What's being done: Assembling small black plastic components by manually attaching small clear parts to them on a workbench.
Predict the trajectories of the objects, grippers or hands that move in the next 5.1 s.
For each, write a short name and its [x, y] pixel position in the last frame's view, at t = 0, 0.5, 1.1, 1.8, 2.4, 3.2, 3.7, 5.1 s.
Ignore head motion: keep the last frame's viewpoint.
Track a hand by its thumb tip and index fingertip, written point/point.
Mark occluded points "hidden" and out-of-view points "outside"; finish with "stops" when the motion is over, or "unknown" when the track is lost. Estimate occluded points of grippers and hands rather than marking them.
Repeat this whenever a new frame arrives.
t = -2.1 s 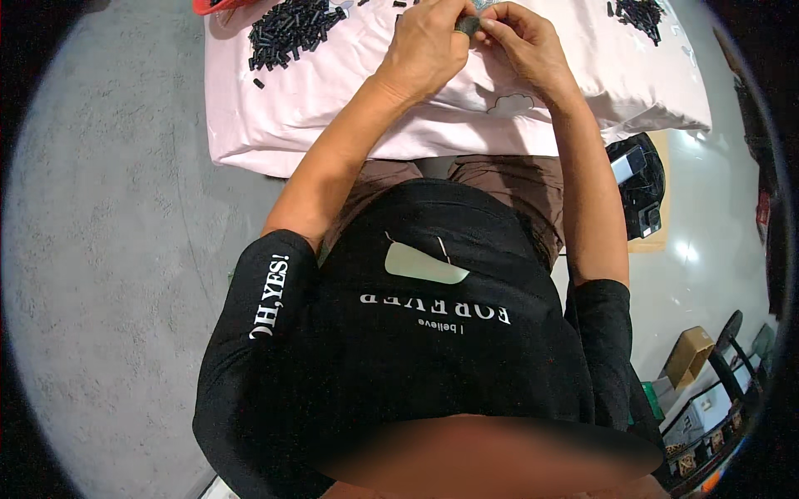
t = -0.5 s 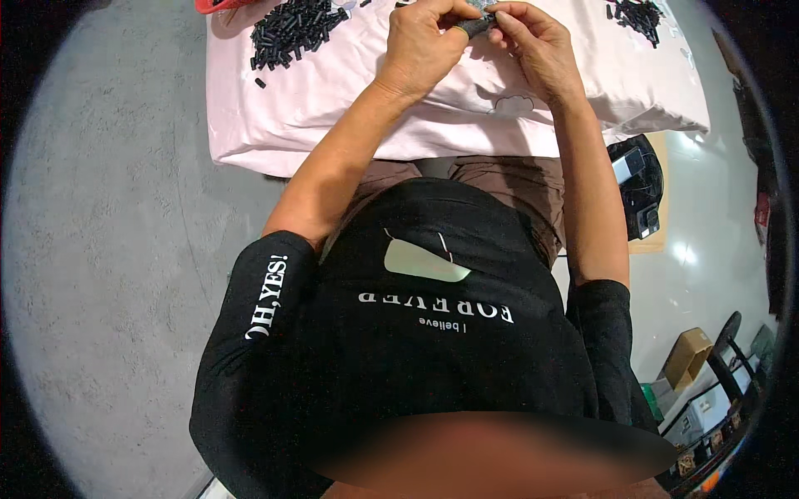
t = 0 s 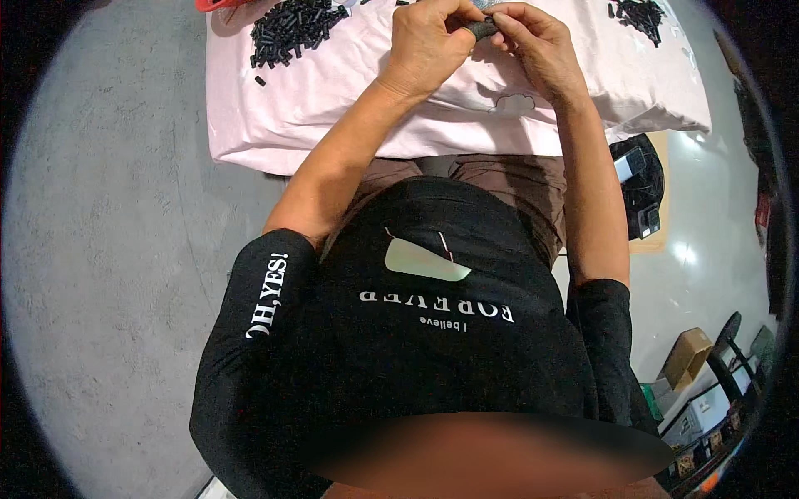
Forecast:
thin black plastic insert: hidden hidden hidden [464, 21] [479, 25] [483, 29] [491, 31] hidden
left hand: [478, 25]/[486, 21] [381, 20]/[390, 17] [390, 27]/[402, 18] [448, 36]/[463, 18] [447, 36]/[466, 27] [454, 31]/[473, 24] [474, 33]/[496, 14] [328, 9]/outside
right hand: [497, 16]/[490, 16] [505, 11]/[496, 12] [509, 16]/[497, 9] [502, 22]/[490, 15] [501, 24]/[487, 18] [494, 27]/[481, 24] [499, 25]/[489, 9] [514, 18]/[495, 3]

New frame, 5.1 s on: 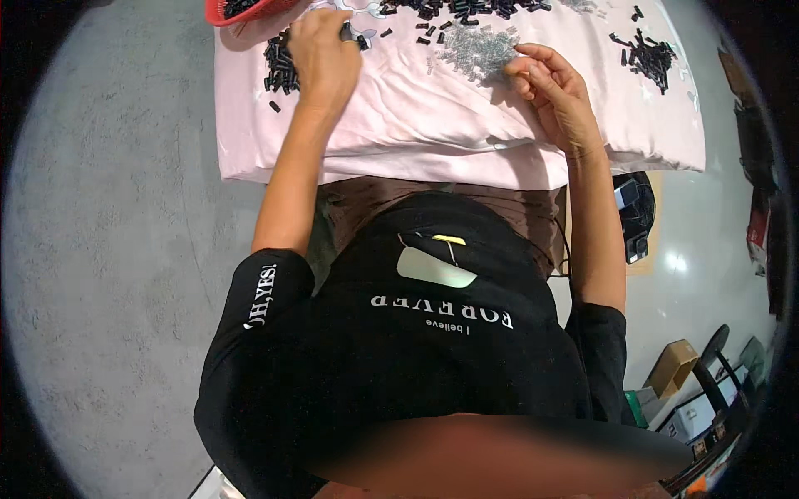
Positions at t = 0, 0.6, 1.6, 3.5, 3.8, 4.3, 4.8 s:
left hand: [348, 34]/[356, 17] [378, 43]/[390, 29] outside [444, 13]/[455, 3] [469, 62]/[492, 46] [493, 76]/[503, 57] [483, 80]/[496, 62]
right hand: [534, 67]/[517, 48] [533, 69]/[520, 49] [533, 67]/[520, 56] [532, 64]/[519, 53] [518, 71]/[509, 52] [515, 70]/[502, 59] [512, 72]/[505, 61]

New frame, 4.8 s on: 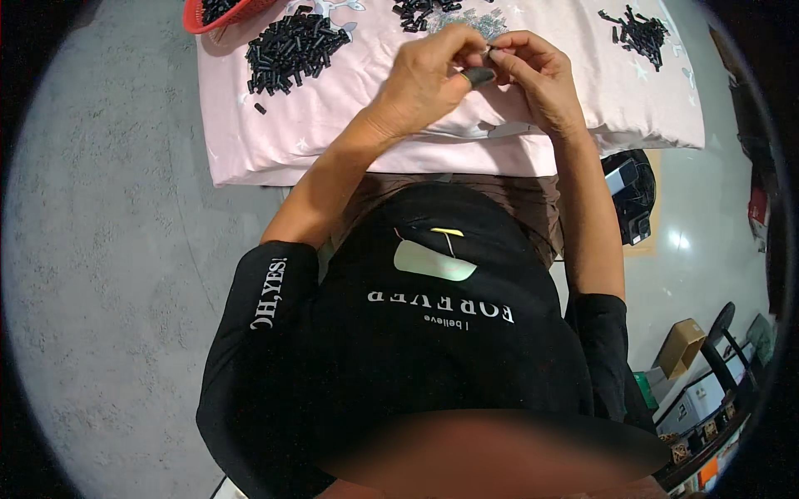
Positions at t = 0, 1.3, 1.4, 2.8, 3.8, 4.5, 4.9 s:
thin black plastic insert: hidden hidden hidden [409, 30] [439, 46] [474, 63] [482, 62]
left hand: [467, 65]/[479, 46] [440, 58]/[458, 43] [442, 59]/[460, 44] [393, 25]/[406, 18] [421, 53]/[432, 38] [441, 70]/[468, 58] [448, 72]/[477, 62]
right hand: [497, 55]/[490, 44] [484, 64]/[474, 47] [483, 65]/[474, 49] [488, 61]/[473, 52] [489, 61]/[473, 52] [490, 61]/[474, 51] [497, 60]/[480, 51]

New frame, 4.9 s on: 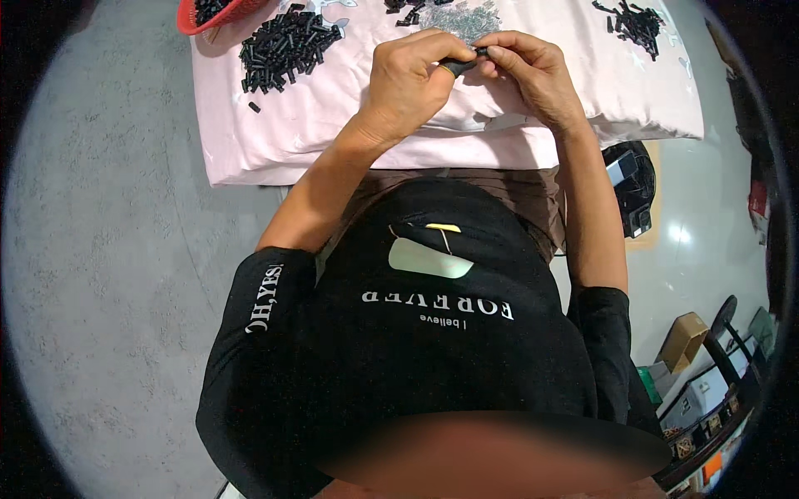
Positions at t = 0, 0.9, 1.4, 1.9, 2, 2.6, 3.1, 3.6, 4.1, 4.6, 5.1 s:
small black plastic housing: [482, 51] [485, 53] [492, 51] [491, 51] [494, 52] [498, 60] hidden hidden hidden hidden hidden
thin black plastic insert: [476, 54] [480, 53] [488, 54] [490, 55] [492, 56] [496, 63] hidden hidden hidden hidden hidden
left hand: [441, 64]/[470, 53] [452, 64]/[474, 57] [457, 66]/[479, 58] [467, 62]/[491, 42] [471, 64]/[498, 40] [472, 64]/[505, 44] [424, 47]/[447, 25] [346, 51]/[353, 30] [385, 25]/[394, 19] [453, 54]/[465, 42] [377, 41]/[396, 30]
right hand: [491, 52]/[473, 44] [497, 52]/[483, 42] [501, 50]/[494, 42] [500, 48]/[489, 32] [501, 49]/[490, 28] [503, 56]/[493, 35] [500, 48]/[484, 25] [504, 49]/[492, 33] [505, 45]/[493, 32] [494, 47]/[481, 35] [497, 48]/[482, 40]

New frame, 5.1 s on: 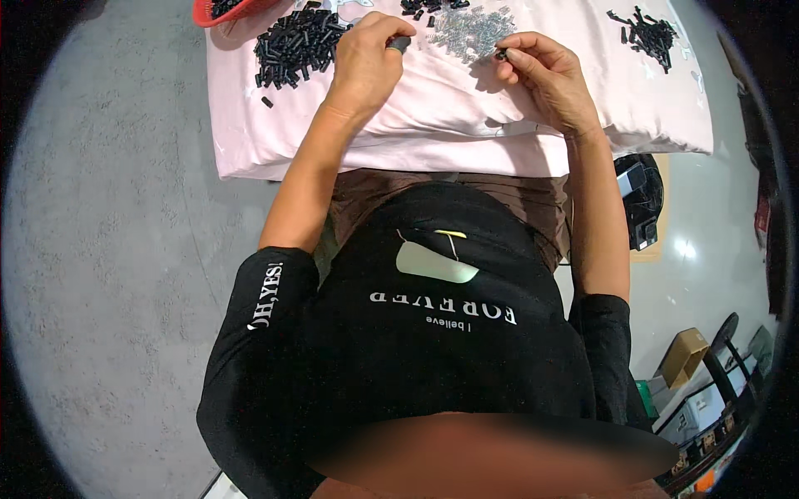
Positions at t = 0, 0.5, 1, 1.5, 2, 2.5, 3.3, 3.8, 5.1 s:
small black plastic housing: [501, 54] [503, 52] [507, 52] [513, 48] [515, 43] [512, 44] [506, 41] [501, 47] [505, 49]
thin black plastic insert: hidden hidden hidden hidden hidden hidden [490, 44] [491, 49] [441, 77]
left hand: [393, 42]/[413, 32] [397, 47]/[415, 40] [404, 44]/[420, 30] [406, 15]/[414, 10] [415, 3]/outside [442, 24]/[458, 12] [468, 48]/[485, 30] [479, 53]/[498, 34] [433, 82]/[433, 71]

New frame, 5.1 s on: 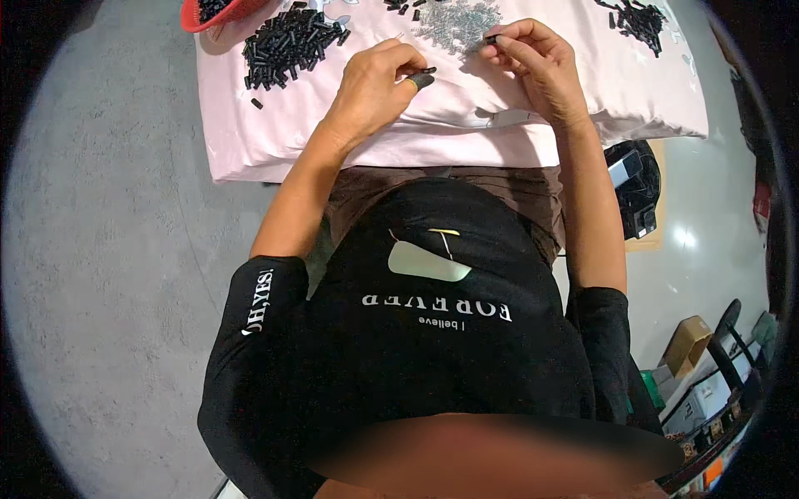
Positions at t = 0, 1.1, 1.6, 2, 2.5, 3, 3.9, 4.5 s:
thin black plastic insert: [428, 70] [474, 40] [468, 42] [463, 43] [458, 45] [480, 45] hidden hidden
left hand: [421, 76]/[420, 64] [447, 42]/[459, 33] [451, 44]/[470, 32] [405, 61]/[418, 52] [438, 55]/[449, 42] [454, 52]/[470, 40] [465, 55]/[472, 46] [465, 60]/[473, 54]

